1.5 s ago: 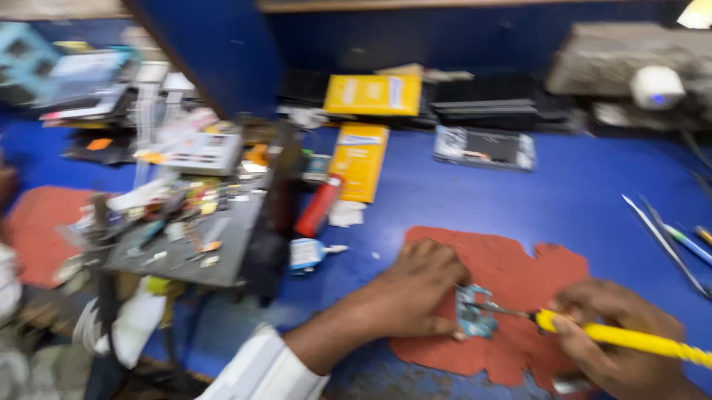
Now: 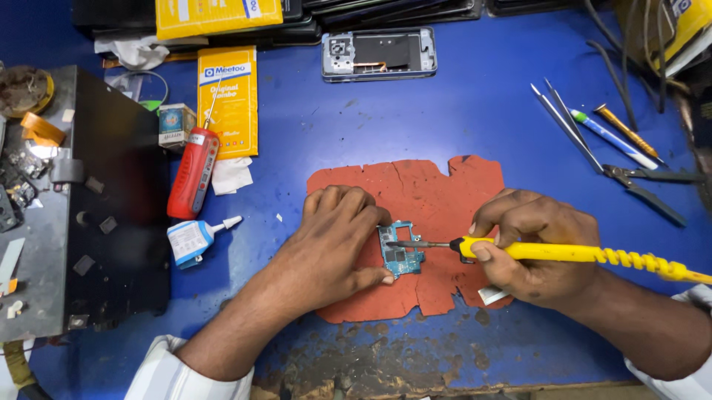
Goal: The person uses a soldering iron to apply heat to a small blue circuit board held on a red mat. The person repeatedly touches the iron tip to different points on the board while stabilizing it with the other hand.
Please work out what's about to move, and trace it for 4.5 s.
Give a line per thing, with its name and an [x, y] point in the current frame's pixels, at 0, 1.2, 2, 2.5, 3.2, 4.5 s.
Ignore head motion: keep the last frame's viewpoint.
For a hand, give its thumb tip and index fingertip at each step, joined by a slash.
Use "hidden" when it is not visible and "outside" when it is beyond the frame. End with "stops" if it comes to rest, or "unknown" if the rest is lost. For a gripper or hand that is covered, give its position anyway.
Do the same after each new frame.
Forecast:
yellow soldering iron: [540, 252] [524, 222] [538, 226] [532, 220] [532, 216] [522, 203]
left hand: [389, 286]/[385, 220] [378, 259]/[376, 194] [390, 267]/[385, 200] [389, 265]/[383, 199] [382, 264]/[379, 197] [378, 258]/[374, 192]
right hand: [475, 241]/[503, 231] [468, 212]/[496, 199] [483, 217]/[513, 204] [477, 207]/[508, 195] [479, 204]/[514, 188] [465, 198]/[498, 182]

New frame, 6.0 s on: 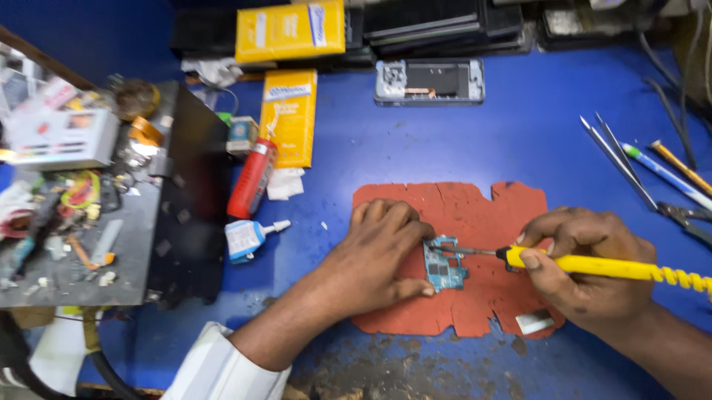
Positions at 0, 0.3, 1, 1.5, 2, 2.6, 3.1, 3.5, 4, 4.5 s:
yellow soldering iron: [586, 264] [596, 274] [573, 248] [571, 240] [569, 241] [564, 235] [547, 229] [564, 235] [580, 260] [585, 278]
left hand: [428, 297]/[429, 235] [435, 313]/[439, 248] [427, 299]/[426, 239] [425, 296]/[424, 234] [421, 288]/[423, 230] [422, 285]/[423, 225] [417, 280]/[418, 221] [422, 287]/[423, 227] [420, 297]/[422, 235] [424, 311]/[426, 247]
right hand: [528, 249]/[560, 238] [534, 257]/[564, 250] [531, 237]/[555, 237] [541, 228]/[562, 225] [524, 226]/[546, 219] [518, 222]/[539, 212] [510, 226]/[529, 229] [523, 225]/[549, 239] [521, 243]/[553, 235] [524, 260]/[553, 255]

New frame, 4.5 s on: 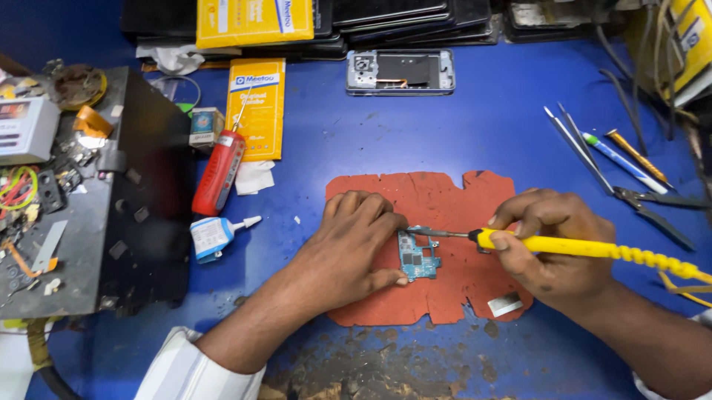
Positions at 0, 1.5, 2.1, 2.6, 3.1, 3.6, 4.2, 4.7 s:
yellow soldering iron: [554, 244] [557, 257] [562, 262] stops
right hand: [497, 232]/[525, 225] [500, 242]/[534, 234] [498, 244]/[531, 239] stops

